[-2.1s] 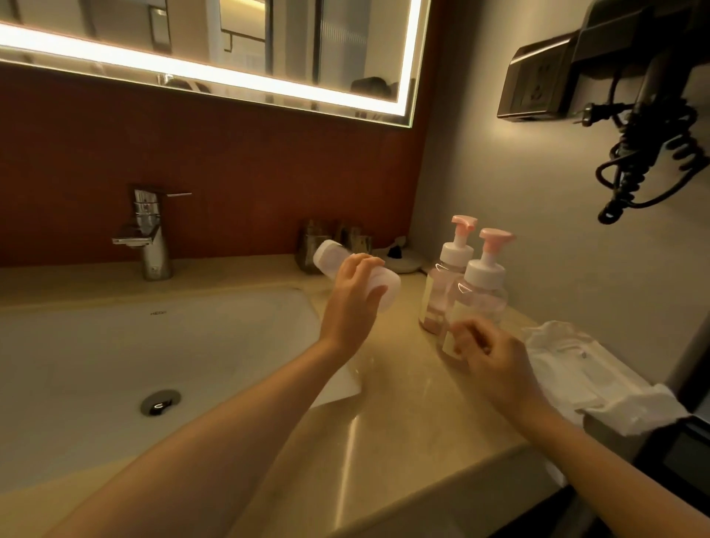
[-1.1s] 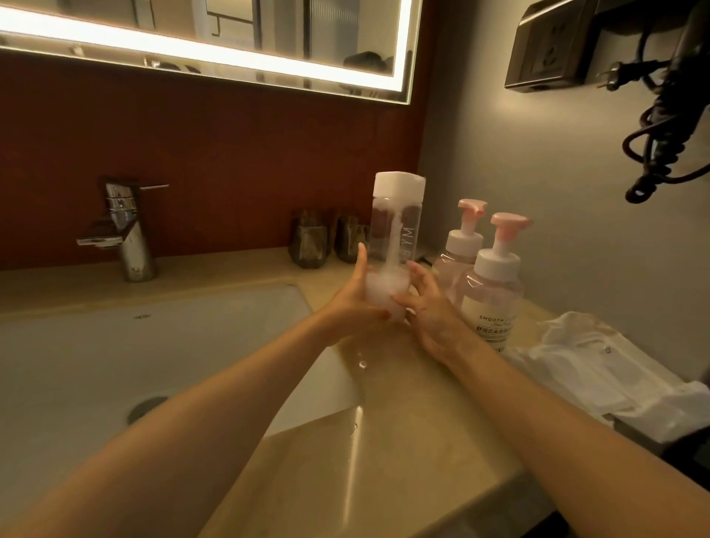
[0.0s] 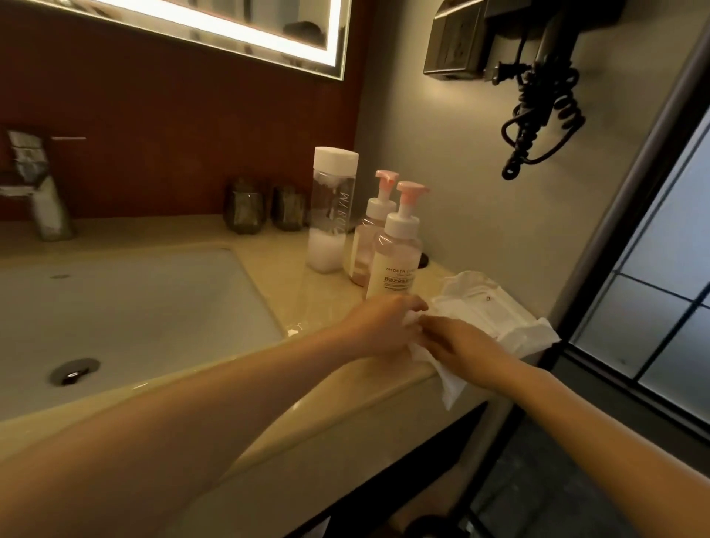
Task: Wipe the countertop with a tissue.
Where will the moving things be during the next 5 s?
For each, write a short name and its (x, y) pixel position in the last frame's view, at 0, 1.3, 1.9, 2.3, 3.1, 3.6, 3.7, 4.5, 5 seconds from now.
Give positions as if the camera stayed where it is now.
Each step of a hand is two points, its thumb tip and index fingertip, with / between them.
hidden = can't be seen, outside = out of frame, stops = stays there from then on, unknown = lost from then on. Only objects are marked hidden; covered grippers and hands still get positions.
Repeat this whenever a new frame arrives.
white tissue: (437, 357) (329, 331) (298, 276) (312, 303) (335, 376) (221, 439) (153, 462) outside outside
left hand: (417, 319)/(423, 305) (313, 322)/(312, 322) (285, 272)/(283, 267) (301, 295)/(288, 292) (344, 389)/(315, 358) (208, 434)/(218, 375) (142, 459)/(167, 387) outside outside
right hand: (417, 338)/(406, 327) (340, 352)/(337, 332) (299, 290)/(298, 291) (312, 332)/(311, 310) (385, 349)/(388, 342) (277, 367)/(277, 360) (234, 373)/(237, 362) outside outside

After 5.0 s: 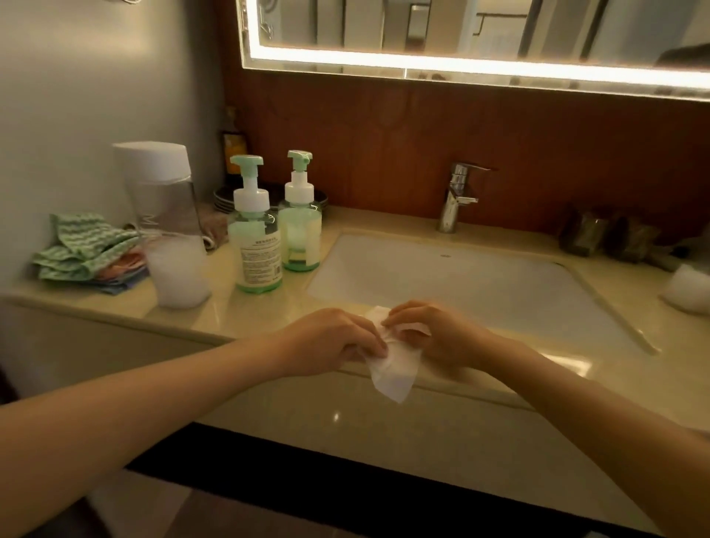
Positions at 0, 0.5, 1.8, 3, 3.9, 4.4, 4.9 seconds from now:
white tissue: (394, 357) (273, 334) (277, 288) (306, 261) (311, 251) (264, 298) (255, 316)
left hand: (365, 354)/(381, 356) (250, 317)/(261, 331) (255, 291)/(257, 291) (292, 258)/(293, 258) (301, 254)/(301, 255) (260, 308)/(252, 306) (244, 313)/(245, 309)
right hand: (394, 337)/(377, 324) (300, 310)/(289, 299) (290, 245)/(292, 240) (303, 249)/(306, 250) (306, 248)/(309, 248) (268, 292)/(278, 280) (279, 301)/(283, 300)

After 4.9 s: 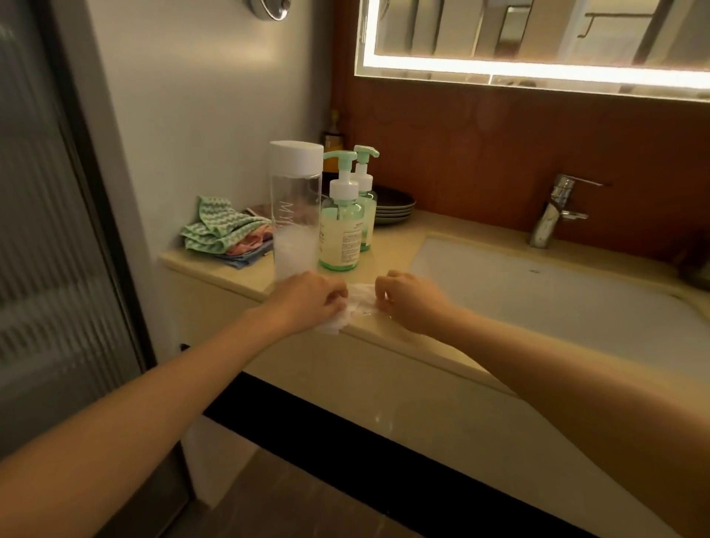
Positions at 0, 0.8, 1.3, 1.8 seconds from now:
white tissue: (355, 304) outside outside outside
left hand: (348, 299)/(346, 296) outside outside outside
right hand: (377, 293)/(379, 293) outside outside outside

